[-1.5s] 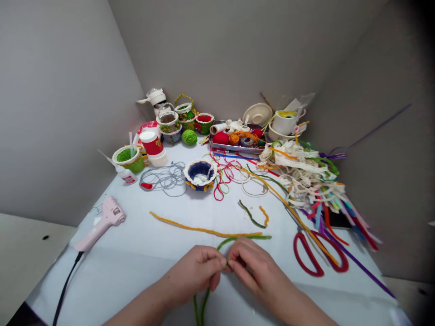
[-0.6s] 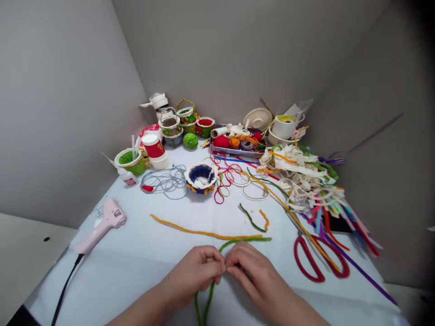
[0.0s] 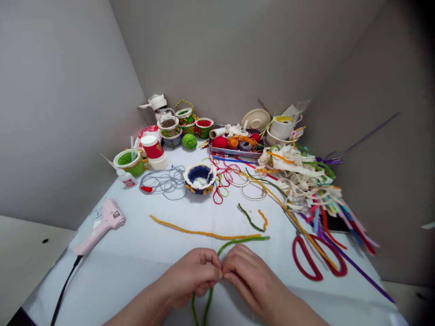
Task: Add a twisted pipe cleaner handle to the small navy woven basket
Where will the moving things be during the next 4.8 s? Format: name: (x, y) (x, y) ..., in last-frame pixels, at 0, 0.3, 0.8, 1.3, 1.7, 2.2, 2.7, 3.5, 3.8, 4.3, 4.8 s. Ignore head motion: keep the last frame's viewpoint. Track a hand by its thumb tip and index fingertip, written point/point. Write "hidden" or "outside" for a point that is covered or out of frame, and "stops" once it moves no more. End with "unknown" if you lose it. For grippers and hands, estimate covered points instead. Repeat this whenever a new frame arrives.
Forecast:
short green pipe cleaner: (194, 301) (194, 303) (194, 306) (190, 308) (202, 315) (193, 300) (205, 249) (218, 258) (213, 247) (217, 235) (206, 180)
left hand: (219, 277)/(218, 269) (221, 278)/(217, 271) (227, 273)/(220, 270) (225, 280)/(222, 277) (227, 274)/(223, 273) (223, 265)/(222, 266) (210, 239)/(218, 252) (217, 257)/(217, 267) (205, 243)/(204, 252) (196, 235)/(206, 233) (187, 189)/(191, 190)
right hand: (228, 273)/(227, 282) (229, 272)/(228, 280) (228, 263)/(229, 270) (227, 276)/(228, 274) (233, 269)/(237, 263) (234, 259)/(229, 264) (254, 236)/(254, 241) (233, 255)/(227, 258) (236, 249)/(233, 257) (243, 243)/(234, 238) (226, 191)/(226, 195)

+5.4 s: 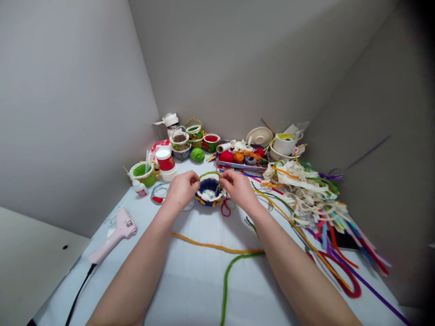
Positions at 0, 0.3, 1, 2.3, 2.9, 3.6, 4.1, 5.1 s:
short green pipe cleaner: (209, 173) (209, 175) (210, 175) (238, 236) (237, 234) (227, 288) (211, 301) (229, 264)
left hand: (198, 184)/(200, 183) (197, 183)/(198, 184) (199, 184)/(200, 185) (216, 242)/(220, 244) (210, 242)/(217, 244) (233, 250)/(240, 264) (241, 270)/(235, 266) (226, 266)/(227, 268)
right hand: (222, 180)/(220, 182) (221, 180)/(220, 182) (221, 181)/(221, 183) (274, 230)/(276, 230) (274, 222)/(274, 227) (244, 251)/(246, 260) (241, 265)/(243, 271) (263, 145)/(262, 146)

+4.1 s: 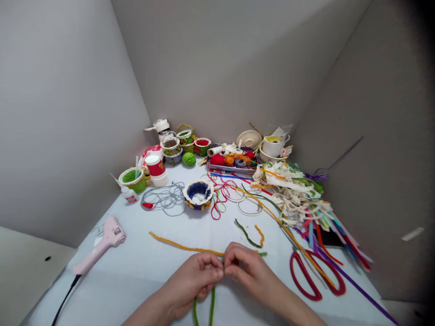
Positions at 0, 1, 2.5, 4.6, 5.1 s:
short green pipe cleaner: (195, 306) (213, 268) (202, 256) (204, 250) (205, 249)
cream fabric strip: (230, 149) (230, 149) (230, 149) (239, 138) (237, 137)
left hand: (225, 272)/(221, 269) (209, 269)/(212, 272) (206, 249)/(213, 244) stops
right hand: (226, 268)/(228, 273) (251, 148)/(249, 149) (278, 74)/(278, 72) (245, 135)/(247, 134) (242, 130)/(243, 131)

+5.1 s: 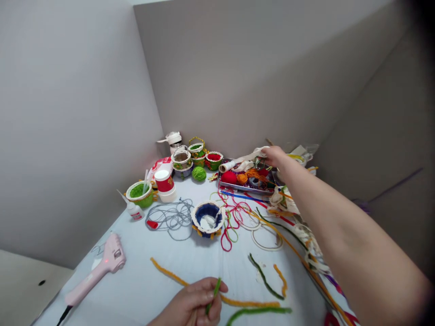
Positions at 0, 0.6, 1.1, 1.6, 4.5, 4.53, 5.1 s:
short green pipe cleaner: (213, 296) (213, 297) (214, 295) (214, 296) (217, 298) (217, 298) outside
light yellow yarn bundle: (295, 157) (295, 157) (295, 157) (295, 157) (308, 100) (308, 99) (304, 195)
cream fabric strip: (252, 155) (243, 163) stops
right hand: (258, 146)/(258, 147) (250, 139)/(251, 137) (261, 162)/(262, 160) unknown

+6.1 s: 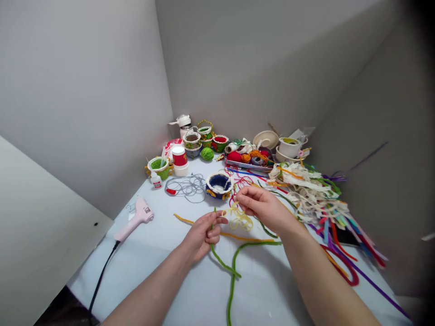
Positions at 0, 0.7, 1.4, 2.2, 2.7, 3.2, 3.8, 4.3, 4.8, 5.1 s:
short green pipe cleaner: (214, 251) (211, 243) (211, 240) (214, 246) (225, 259) (228, 260) (235, 261) (242, 259) (248, 257) (267, 240)
light yellow yarn bundle: (240, 217) (247, 221) (231, 210) (264, 219) (261, 219) stops
left hand: (217, 213)/(223, 214) (216, 213)/(215, 216) (215, 213)/(213, 214) (220, 218)/(219, 220) (224, 220)/(226, 221) (225, 222)/(223, 219) (226, 222)/(224, 220) (224, 219)/(222, 220) (222, 219)/(219, 218) (225, 222)/(224, 223)
right hand: (238, 197)/(240, 202) (252, 196)/(253, 192) (239, 212)/(235, 216) (232, 217)/(229, 201) (231, 217)/(226, 220) (230, 221)/(224, 223) (227, 225)/(223, 229) (226, 222)/(225, 223) (226, 229)/(223, 222) (229, 222)/(227, 224)

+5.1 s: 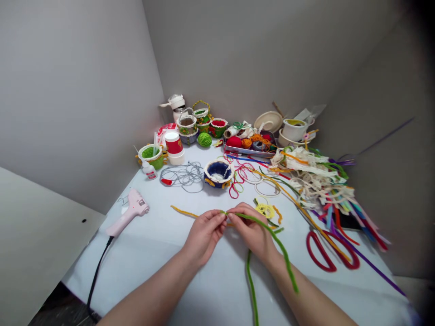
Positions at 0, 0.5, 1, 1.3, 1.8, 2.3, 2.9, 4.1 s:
short green pipe cleaner: (272, 233) (275, 213) (280, 226) (254, 246) (218, 235) (215, 245) (201, 245) (157, 261)
left hand: (226, 214)/(225, 215) (226, 217)/(226, 217) (228, 216)/(226, 210) (227, 217)/(230, 214) (210, 205)/(210, 205) (200, 215)/(200, 214) (203, 224)/(200, 218) (152, 230)/(152, 225)
right hand: (230, 214)/(228, 216) (230, 212)/(233, 218) (233, 210)/(233, 217) (230, 220)/(225, 216) (230, 221)/(221, 216) (236, 211)/(232, 212) (218, 213)/(214, 209) (146, 176)/(152, 173)

